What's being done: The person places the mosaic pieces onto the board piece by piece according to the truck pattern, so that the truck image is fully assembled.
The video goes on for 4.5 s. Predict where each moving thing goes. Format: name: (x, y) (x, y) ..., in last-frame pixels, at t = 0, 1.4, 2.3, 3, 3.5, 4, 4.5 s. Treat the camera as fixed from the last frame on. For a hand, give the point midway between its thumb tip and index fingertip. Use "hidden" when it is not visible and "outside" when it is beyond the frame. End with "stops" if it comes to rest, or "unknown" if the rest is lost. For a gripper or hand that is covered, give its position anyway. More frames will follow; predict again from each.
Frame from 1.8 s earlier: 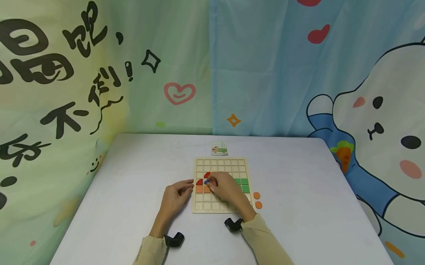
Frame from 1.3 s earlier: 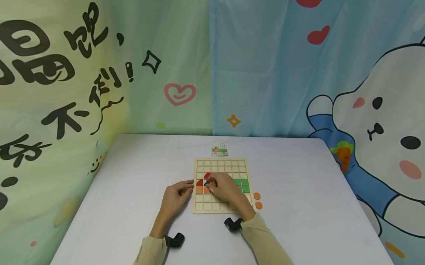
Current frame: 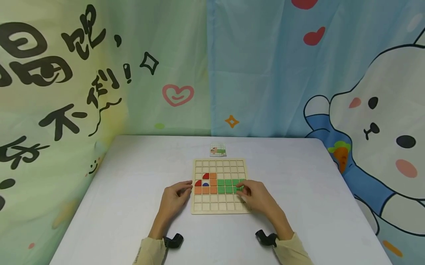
orange round mosaic piece: hidden (255, 195) (255, 194) (244, 197) (239, 197) stops
right hand: (241, 189) (259, 195) (259, 193) (248, 196) (242, 196) stops

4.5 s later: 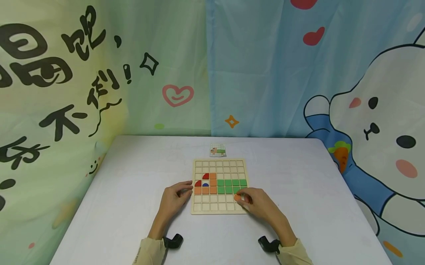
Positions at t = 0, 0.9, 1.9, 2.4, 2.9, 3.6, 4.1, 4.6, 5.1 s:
orange round mosaic piece: hidden (258, 206) (257, 206) (255, 205) (244, 199) (225, 200) (213, 198) (207, 198) (206, 197)
right hand: (241, 196) (260, 206) (261, 206) (259, 204) (248, 199) (229, 199) (216, 197) (211, 196) (210, 196)

